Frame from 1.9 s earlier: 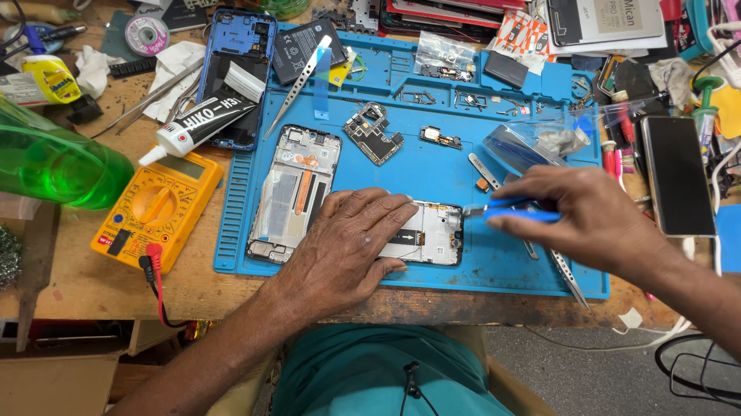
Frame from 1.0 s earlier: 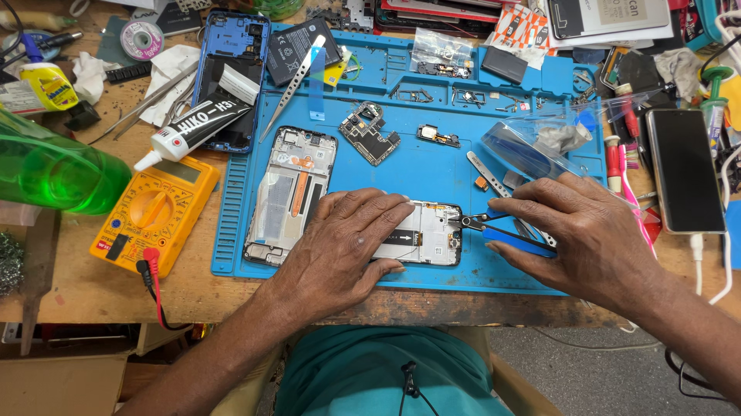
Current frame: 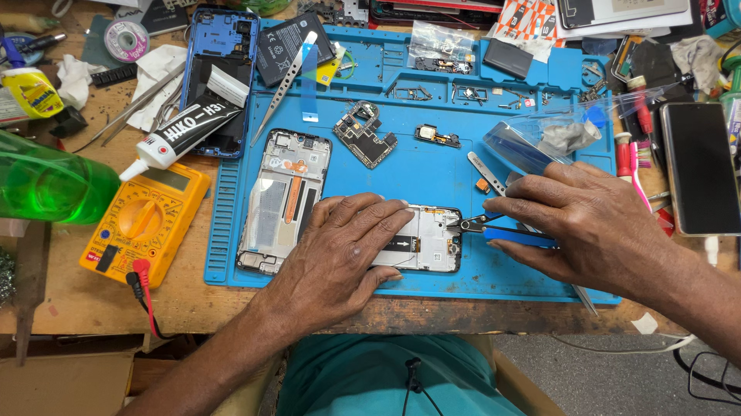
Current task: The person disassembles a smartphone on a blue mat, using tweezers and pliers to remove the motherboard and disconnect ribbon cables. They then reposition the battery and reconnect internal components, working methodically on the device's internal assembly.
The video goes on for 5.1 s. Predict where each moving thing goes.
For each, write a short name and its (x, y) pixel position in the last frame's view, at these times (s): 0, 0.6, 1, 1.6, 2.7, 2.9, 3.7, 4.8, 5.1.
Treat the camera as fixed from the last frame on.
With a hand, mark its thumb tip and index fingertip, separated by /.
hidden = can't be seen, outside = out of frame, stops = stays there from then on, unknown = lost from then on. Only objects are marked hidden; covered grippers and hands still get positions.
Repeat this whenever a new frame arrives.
silver phone frame with black ribbon cable: (391, 237) (391, 237) (391, 237) (391, 237) (391, 237) (391, 237) (405, 257) (474, 202) (451, 208)
blue-handled cutting pliers: (507, 230) (506, 231) (505, 230) (515, 237) (499, 233) (499, 230) (569, 269) (516, 267) (477, 257)
left hand: (394, 276)/(405, 212) (396, 275)/(405, 211) (393, 276)/(407, 211) (397, 278)/(406, 212) (395, 280)/(402, 213) (396, 280)/(403, 212) (445, 265)/(448, 210) (434, 212)/(413, 143) (424, 237)/(395, 166)
right hand: (498, 251)/(490, 210) (501, 249)/(498, 210) (498, 249)/(496, 208) (509, 254)/(513, 211) (490, 255)/(493, 212) (492, 247)/(496, 208) (564, 289)/(563, 245) (503, 277)/(545, 221) (469, 275)/(494, 214)

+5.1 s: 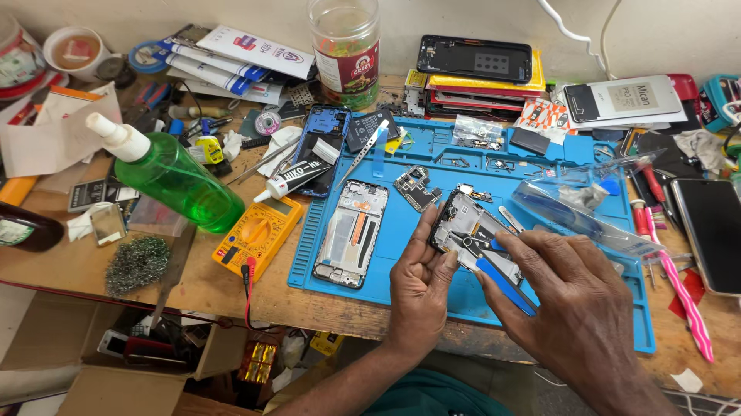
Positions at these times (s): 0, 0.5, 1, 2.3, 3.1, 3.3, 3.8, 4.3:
silver phone frame with black ribbon cable: (475, 233) (475, 234) (478, 235) (498, 242) (502, 243) (502, 244) (508, 246) (497, 229)
blue-handled cutting pliers: (493, 263) (495, 270) (509, 275) (536, 291) (538, 293) (536, 293) (546, 296) (564, 300)
left hand: (455, 255)/(435, 206) (457, 261)/(438, 209) (463, 265)/(449, 208) (484, 275)/(482, 217) (488, 274)/(489, 216) (488, 274)/(488, 215) (495, 278)/(501, 223) (480, 251)/(473, 187)
right hand: (490, 282)/(501, 228) (492, 288)/(506, 239) (501, 291)/(519, 243) (531, 316)/(555, 261) (533, 317)/(555, 263) (533, 318)/(553, 263) (545, 322)/(558, 264) (549, 312)/(548, 263)

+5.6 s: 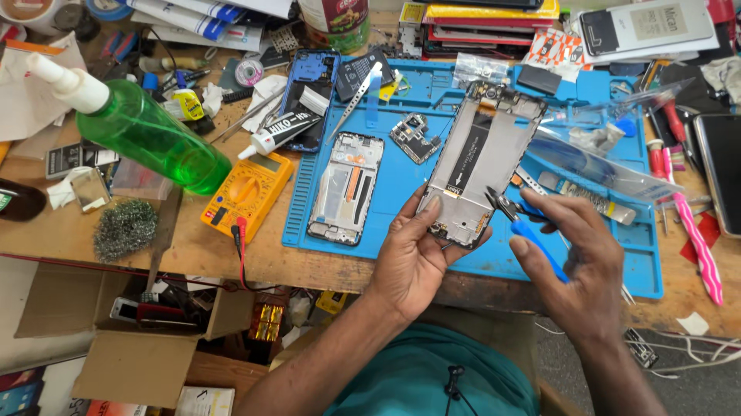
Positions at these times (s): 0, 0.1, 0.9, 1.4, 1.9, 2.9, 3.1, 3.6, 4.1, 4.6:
silver phone frame with black ribbon cable: (482, 164) (467, 166) (437, 164) (439, 165) (441, 169) (454, 174) (454, 174) (444, 171) (444, 164) (415, 190)
blue-handled cutting pliers: (527, 228) (526, 250) (499, 260) (498, 258) (499, 260) (509, 261) (508, 261) (511, 258) (531, 234) (513, 252)
left hand: (435, 204)/(446, 181) (434, 204)/(444, 180) (443, 214)/(422, 180) (443, 213)/(425, 184) (449, 213)/(437, 177) (455, 216)/(455, 182) (455, 216)/(455, 182) (453, 213)/(442, 173) (458, 208)/(435, 161) (419, 201)/(429, 166)
right hand: (514, 240)/(529, 191) (509, 260)/(530, 211) (487, 274)/(505, 232) (487, 272)/(505, 234) (488, 272)/(505, 233) (501, 273)/(508, 234) (501, 273)/(506, 234) (500, 267)/(507, 235) (503, 265)/(543, 202) (498, 278)/(522, 223)

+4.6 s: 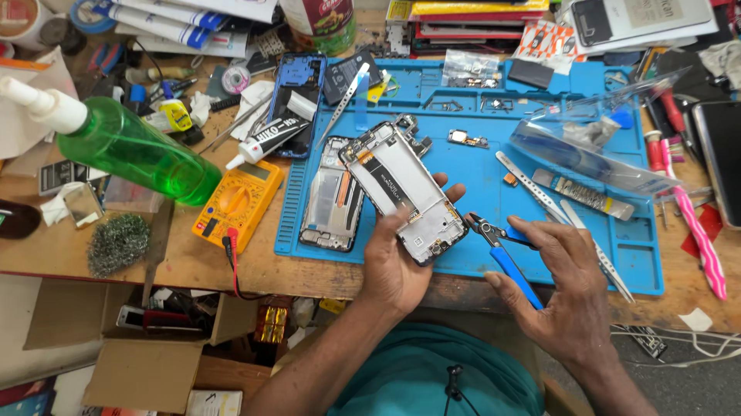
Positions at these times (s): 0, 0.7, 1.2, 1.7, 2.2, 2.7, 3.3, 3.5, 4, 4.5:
silver phone frame with black ribbon cable: (403, 192) (399, 190) (406, 197) (427, 206) (434, 208) (444, 211) (437, 219) (439, 220) (410, 203) (409, 204)
blue-handled cutting pliers: (507, 252) (487, 274) (480, 275) (481, 279) stops
left hand: (406, 204)/(418, 166) (363, 203)/(419, 173) (377, 221)/(424, 186) (400, 246)/(439, 195) (405, 254)/(441, 202) (411, 264)/(456, 217) (407, 268)/(453, 218) (409, 269)/(456, 222) (376, 233)/(431, 197) (376, 229)/(428, 194)
right hand: (493, 279)/(516, 222) (487, 292)/(490, 244) (479, 295)/(480, 247) (480, 295)/(482, 251) (483, 295)/(485, 253) (481, 295)/(485, 251) (485, 299)/(487, 252) stops

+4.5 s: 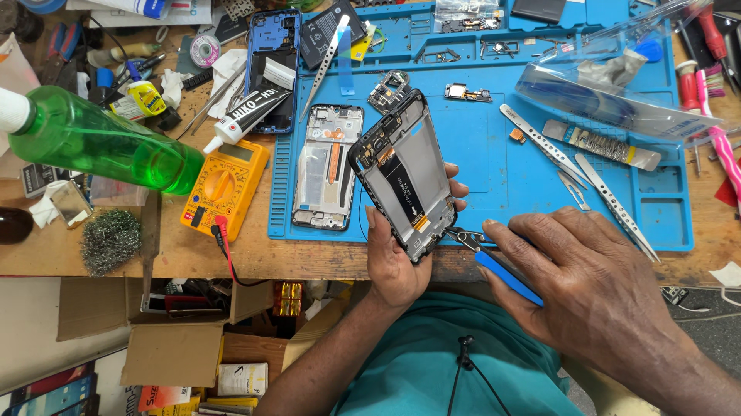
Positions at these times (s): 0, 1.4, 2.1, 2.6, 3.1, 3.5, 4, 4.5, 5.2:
silver phone frame with black ribbon cable: (403, 177) (426, 190) (422, 191) (423, 189) (406, 185) (396, 177) (399, 180) (404, 183) (412, 196)
blue-handled cutting pliers: (493, 257) (492, 251) (495, 252) (498, 252) (523, 246) (500, 256) (492, 255) stops
left hand: (367, 210)/(425, 163) (394, 239)/(448, 182) (388, 237)/(448, 183) (389, 236)/(446, 180) (368, 219)/(434, 173) (355, 204)/(418, 159) (363, 209)/(422, 163) (366, 222)/(428, 169) (378, 243)/(432, 176)
right hand: (493, 275)/(495, 231) (494, 275)/(496, 231) (501, 272)/(496, 231) (501, 274)/(498, 231) (518, 271)/(520, 228) (503, 281)/(508, 236) (493, 280)/(497, 234) (494, 282)/(500, 236) (497, 285)/(505, 241)

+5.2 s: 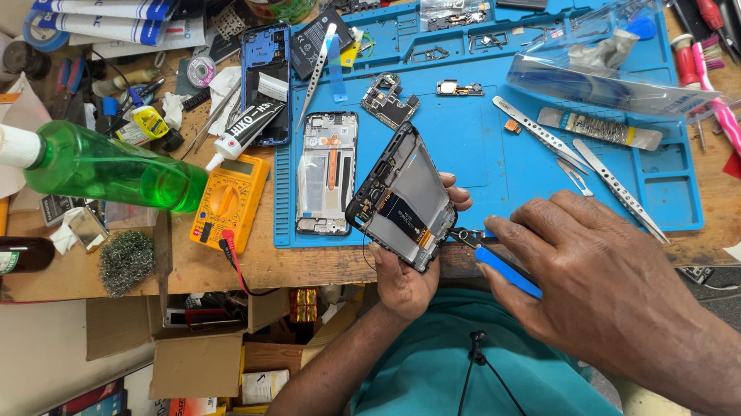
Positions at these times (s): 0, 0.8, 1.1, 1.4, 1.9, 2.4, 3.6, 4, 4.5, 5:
silver phone frame with black ribbon cable: (403, 198) (408, 203) (408, 203) (411, 205) (368, 206) (358, 231) (353, 216) (354, 212) (353, 200) (354, 199)
blue-handled cutting pliers: (493, 252) (494, 254) (495, 254) (496, 255) (520, 224) (513, 209) hidden hidden hidden hidden
perforated steel tweezers: (541, 134) (541, 134) (541, 134) (541, 134) (541, 134) (541, 134) (492, 175) (479, 172) (467, 175) (448, 145)
left hand: (371, 247)/(423, 176) (378, 259)/(430, 177) (380, 259)/(430, 178) (385, 262)/(434, 179) (357, 255)/(380, 170) (402, 236)/(346, 163) (373, 213)/(337, 166) (374, 212)/(337, 163) (374, 203)/(335, 155) (374, 204)/(337, 160)
right hand: (497, 279)/(503, 235) (496, 283)/(504, 238) (499, 283)/(508, 236) (500, 284)/(509, 234) (516, 250)/(523, 197) (577, 178)/(578, 155) (456, 186)/(457, 177) (446, 185)/(446, 177) (438, 185)/(443, 186) (425, 161)/(438, 173)

